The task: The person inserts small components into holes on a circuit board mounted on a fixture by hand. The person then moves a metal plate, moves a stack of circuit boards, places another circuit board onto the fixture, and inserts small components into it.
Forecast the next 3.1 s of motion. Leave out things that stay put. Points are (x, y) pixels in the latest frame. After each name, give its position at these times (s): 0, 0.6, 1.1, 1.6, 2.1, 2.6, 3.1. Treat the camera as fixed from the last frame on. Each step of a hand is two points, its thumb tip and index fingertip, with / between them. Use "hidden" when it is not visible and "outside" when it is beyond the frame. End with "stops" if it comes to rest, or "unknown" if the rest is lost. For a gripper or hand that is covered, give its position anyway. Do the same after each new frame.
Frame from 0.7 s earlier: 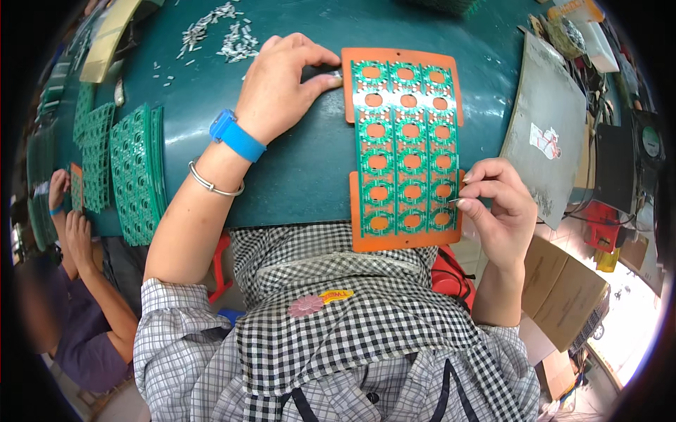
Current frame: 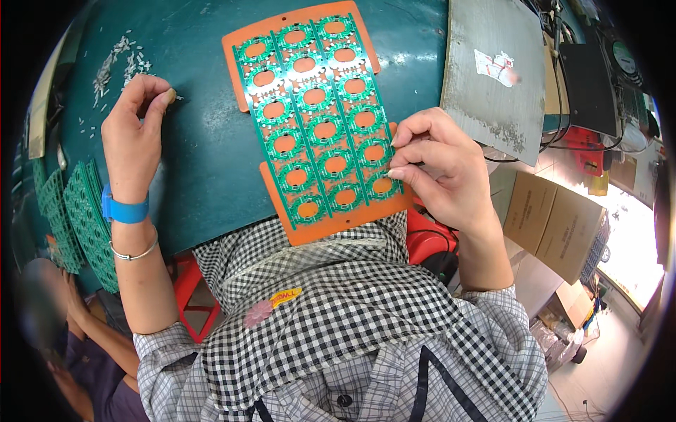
orange fixture with green circuit board: (319, 118) (319, 118) (319, 118) (319, 118) (319, 118) (319, 118) (333, 107)
small white components: (176, 98) (174, 125) (221, 153) (243, 166) (255, 179) (295, 208) hidden
left hand: (163, 94)/(163, 87) (164, 122)/(173, 113) (214, 147)/(223, 140) (233, 159)/(242, 151) (244, 171)/(256, 162) (281, 201)/(294, 193) (351, 251)/(367, 251)
right hand: (394, 171)/(402, 163) (395, 169)/(403, 161) (395, 170)/(404, 160) (391, 168)/(402, 162) (390, 166)/(404, 159) (397, 170)/(404, 159) outside

